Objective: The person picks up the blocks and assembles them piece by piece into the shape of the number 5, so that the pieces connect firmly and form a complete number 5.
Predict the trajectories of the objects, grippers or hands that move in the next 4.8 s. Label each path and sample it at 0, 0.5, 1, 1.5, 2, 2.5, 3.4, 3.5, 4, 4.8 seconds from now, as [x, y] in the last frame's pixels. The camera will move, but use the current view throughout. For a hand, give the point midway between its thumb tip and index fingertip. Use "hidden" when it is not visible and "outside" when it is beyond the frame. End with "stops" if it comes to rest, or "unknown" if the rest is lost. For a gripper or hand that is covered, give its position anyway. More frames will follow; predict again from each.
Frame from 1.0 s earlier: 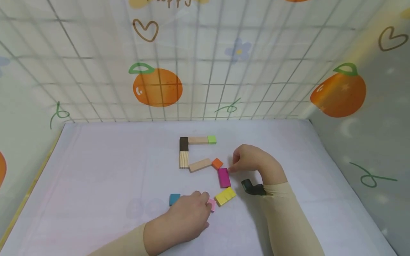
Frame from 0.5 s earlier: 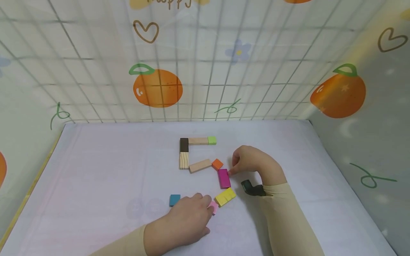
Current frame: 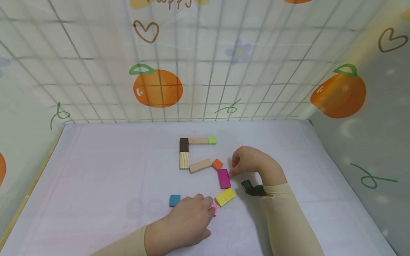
green square block: hidden hidden [193, 201] [195, 194] hidden hidden [190, 189] [190, 189] [190, 189] [192, 192]
left hand: [223, 222] [208, 204] [196, 196] [211, 185] [214, 201] [214, 203] [231, 217] [231, 217] [229, 214] [218, 198]

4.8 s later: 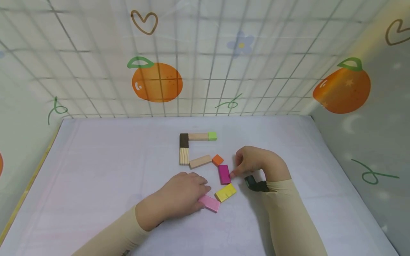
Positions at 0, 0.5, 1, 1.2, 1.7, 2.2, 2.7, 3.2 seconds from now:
green square block: [192, 187] [194, 189] [192, 196] stops
blue square block: hidden hidden hidden hidden [174, 199] [180, 185] [185, 186] [185, 187]
left hand: [218, 194] [205, 187] [202, 192] [201, 193] [187, 188] [189, 181] [193, 183] [193, 184]

